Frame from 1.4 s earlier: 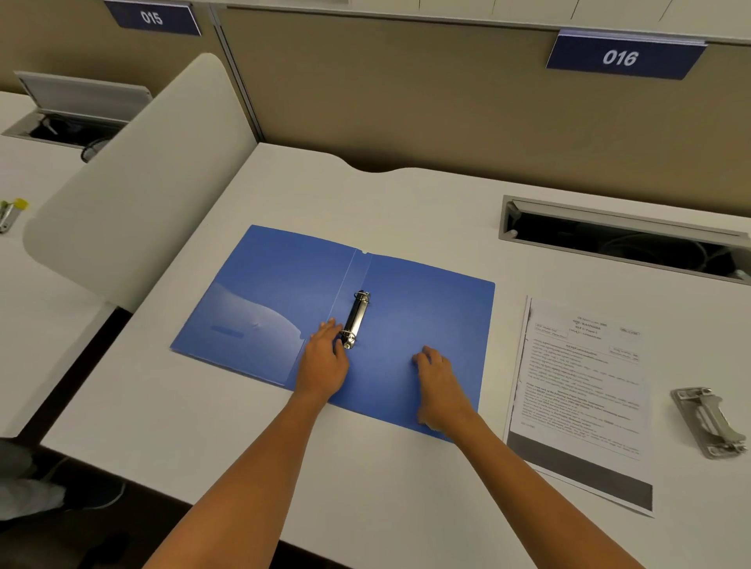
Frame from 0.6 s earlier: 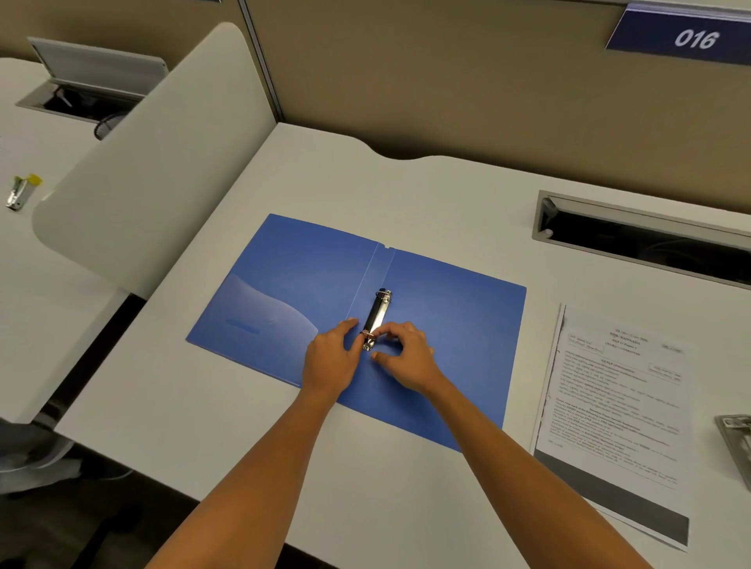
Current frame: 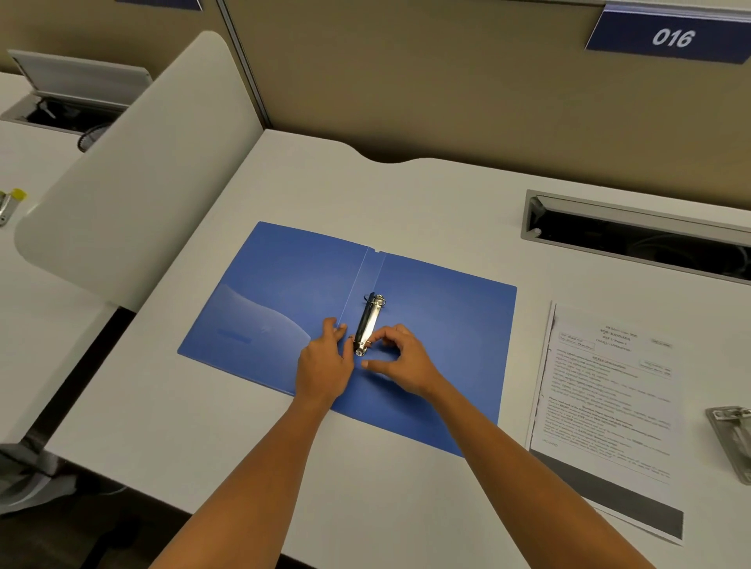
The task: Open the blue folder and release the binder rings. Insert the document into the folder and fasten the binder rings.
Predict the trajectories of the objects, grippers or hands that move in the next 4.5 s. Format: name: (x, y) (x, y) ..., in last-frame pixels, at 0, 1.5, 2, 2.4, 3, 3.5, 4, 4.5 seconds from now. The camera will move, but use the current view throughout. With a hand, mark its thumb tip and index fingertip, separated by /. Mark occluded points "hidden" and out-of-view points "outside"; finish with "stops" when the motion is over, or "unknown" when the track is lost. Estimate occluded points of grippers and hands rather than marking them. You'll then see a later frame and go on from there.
blue ring binder: (356, 326) (366, 343) stops
stack of printed pages: (610, 408) (610, 408) (610, 412) (612, 411) (611, 410) (621, 414) (636, 398) (631, 345)
left hand: (351, 337)/(337, 323) (579, 445)/(567, 389) (578, 453)/(562, 392) (577, 452)/(560, 392) (576, 451)/(560, 391) (575, 452)/(559, 391) (570, 410)/(543, 362) (386, 321)/(352, 308)
right hand: (360, 364)/(366, 345) (673, 435)/(705, 437) (655, 425)/(709, 457) (656, 418)/(703, 454) (646, 402)/(655, 418) (667, 412)/(662, 409) (687, 406)/(679, 398) (664, 376)/(659, 362)

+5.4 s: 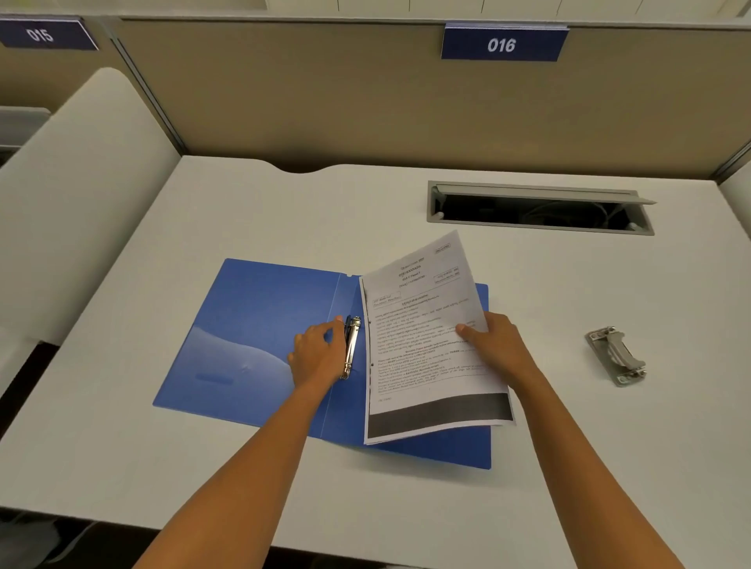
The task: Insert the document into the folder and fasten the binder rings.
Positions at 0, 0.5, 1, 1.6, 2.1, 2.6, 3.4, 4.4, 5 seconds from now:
stack of printed pages: (427, 343) (404, 330) (393, 334) (387, 335) (398, 337) (407, 343) (415, 361) stops
left hand: (337, 320)/(336, 330) (338, 311)/(340, 340) (345, 317)/(336, 328) (353, 320)/(347, 340) (353, 319)/(341, 333) (354, 324)/(331, 325) (337, 342)/(335, 373) (363, 387)/(363, 387) (352, 374)/(355, 383)
right hand: (457, 321)/(457, 315) (438, 306)/(439, 300) (426, 307)/(426, 306) (421, 308)/(421, 308) (425, 309)/(426, 305) (436, 315)/(438, 313) (442, 356)/(444, 355) (355, 429)/(357, 397) (365, 456)/(354, 408)

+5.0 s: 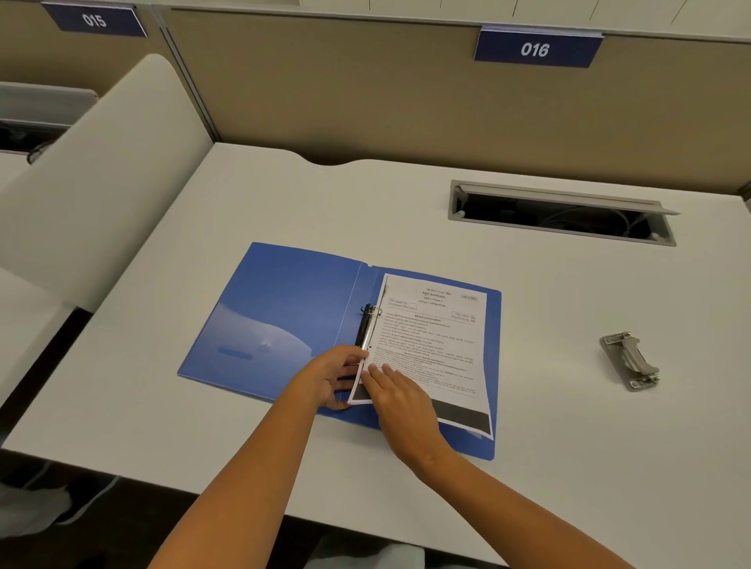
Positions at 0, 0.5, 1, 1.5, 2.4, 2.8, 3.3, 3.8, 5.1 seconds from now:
stack of printed pages: (427, 351) (424, 354) (425, 359) (427, 360) (430, 359) (430, 360) (430, 360) (438, 360) (431, 365)
left hand: (369, 358)/(372, 367) (365, 348)/(370, 359) (365, 353)/(371, 361) (368, 350)/(376, 360) (367, 362)/(376, 363) (368, 361)/(377, 363) (367, 357)/(378, 362) (369, 359)/(378, 361) (376, 365)/(356, 384)
right hand: (378, 436)/(370, 390) (367, 442)/(366, 398) (374, 460)/(367, 409) (378, 406)/(362, 373) (407, 450)/(388, 417) (397, 432)/(385, 412) (390, 429)/(381, 411) (397, 440)/(389, 414) (379, 413)/(391, 378)

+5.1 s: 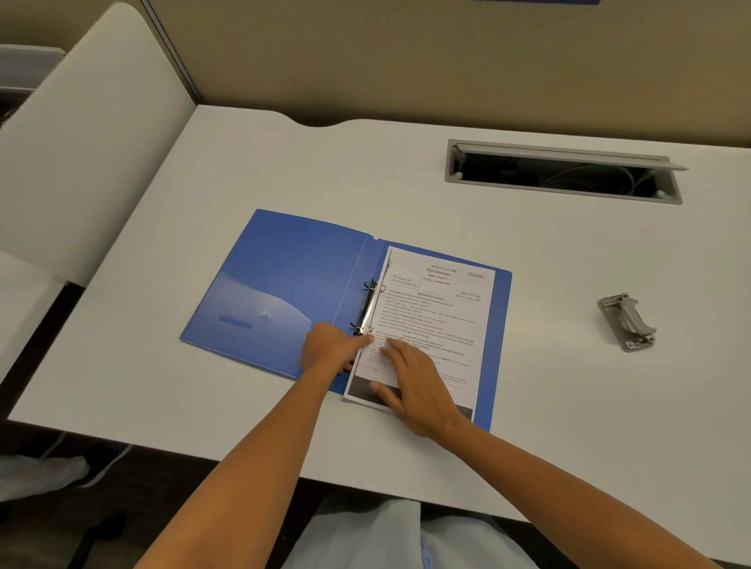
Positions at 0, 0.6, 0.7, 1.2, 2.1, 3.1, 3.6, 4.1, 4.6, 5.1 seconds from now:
blue ring binder: (356, 307) (355, 307) (355, 306) (355, 306) (383, 305) (401, 304) stops
stack of printed pages: (426, 331) (425, 333) (426, 333) (425, 333) (459, 316) (471, 304) stops
left hand: (371, 332)/(351, 351) (375, 327)/(350, 321) (374, 325)/(350, 322) (369, 322)/(352, 323) (407, 316)/(394, 325) (429, 333)/(387, 281) (429, 334)/(388, 281) (428, 334)/(389, 282) (409, 260)/(404, 263) (439, 299)/(437, 300)
right hand: (374, 378)/(386, 344) (380, 335)/(398, 297) (381, 330)/(391, 293) (400, 309)/(401, 289) (426, 314)/(443, 284) (491, 356)/(540, 347) (491, 355)/(545, 339) (491, 357)/(545, 343) (447, 346)/(478, 310) (445, 322)/(477, 298)

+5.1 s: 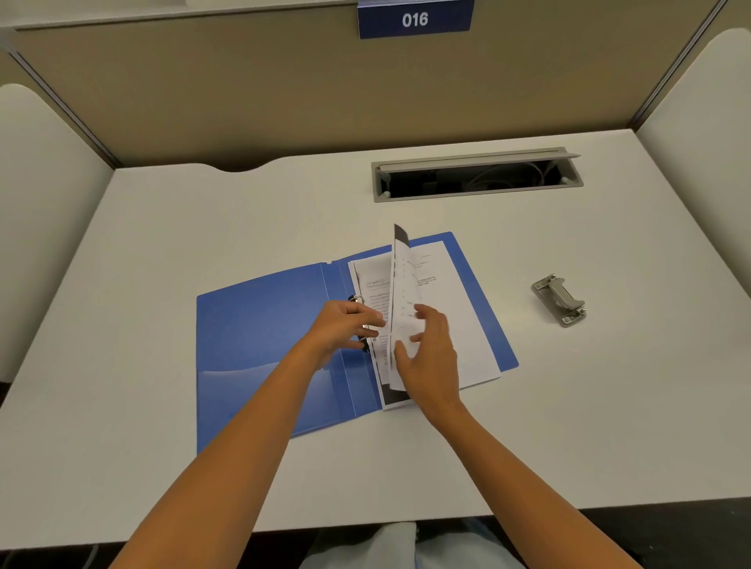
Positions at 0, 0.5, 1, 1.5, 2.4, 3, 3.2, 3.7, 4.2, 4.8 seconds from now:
stack of printed pages: (413, 320) (406, 320) (366, 328) (362, 333) (366, 333) (369, 331) (370, 331) (370, 330) (370, 326) (367, 332)
left hand: (381, 316)/(380, 318) (378, 317)/(367, 306) (284, 344)/(277, 336) (274, 368)/(257, 369) (348, 302)/(360, 305) (384, 312)/(390, 312) (388, 312)/(395, 312) (388, 312)/(394, 309) (341, 316)/(345, 315) (254, 363)/(253, 375)
right hand: (390, 337)/(416, 308) (405, 345)/(413, 328) (438, 355)/(492, 344) (459, 333)/(478, 319) (355, 349)/(371, 336) (388, 328)/(399, 311) (394, 327)/(406, 310) (402, 323)/(405, 309) (448, 314)/(448, 315) (455, 335)/(468, 329)

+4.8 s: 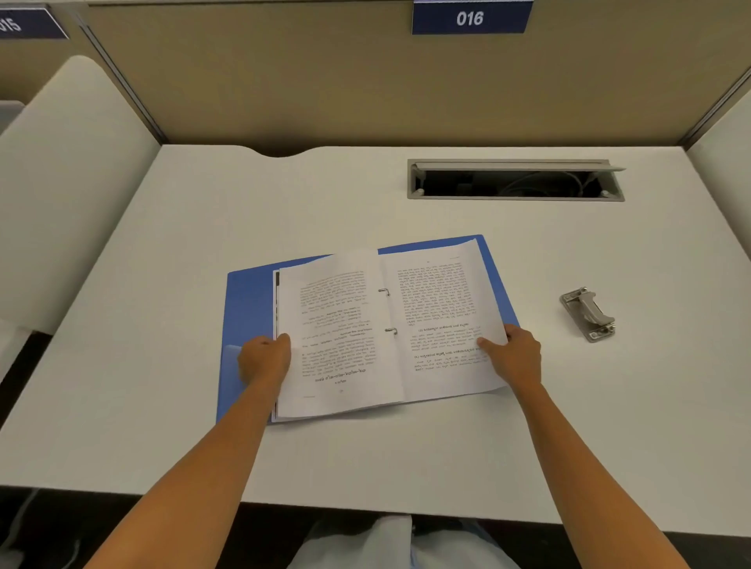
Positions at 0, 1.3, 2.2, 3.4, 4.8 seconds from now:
stack of printed pages: (390, 325) (385, 323) (387, 327) (333, 328) (440, 317)
left hand: (278, 342)/(276, 354) (350, 312)/(342, 309) (301, 330)/(275, 336) (290, 301)/(291, 309) (393, 330)/(367, 304)
right hand: (478, 338)/(491, 333) (450, 324)/(475, 311) (458, 349)/(502, 332) (311, 338)/(320, 333) (435, 317)/(464, 289)

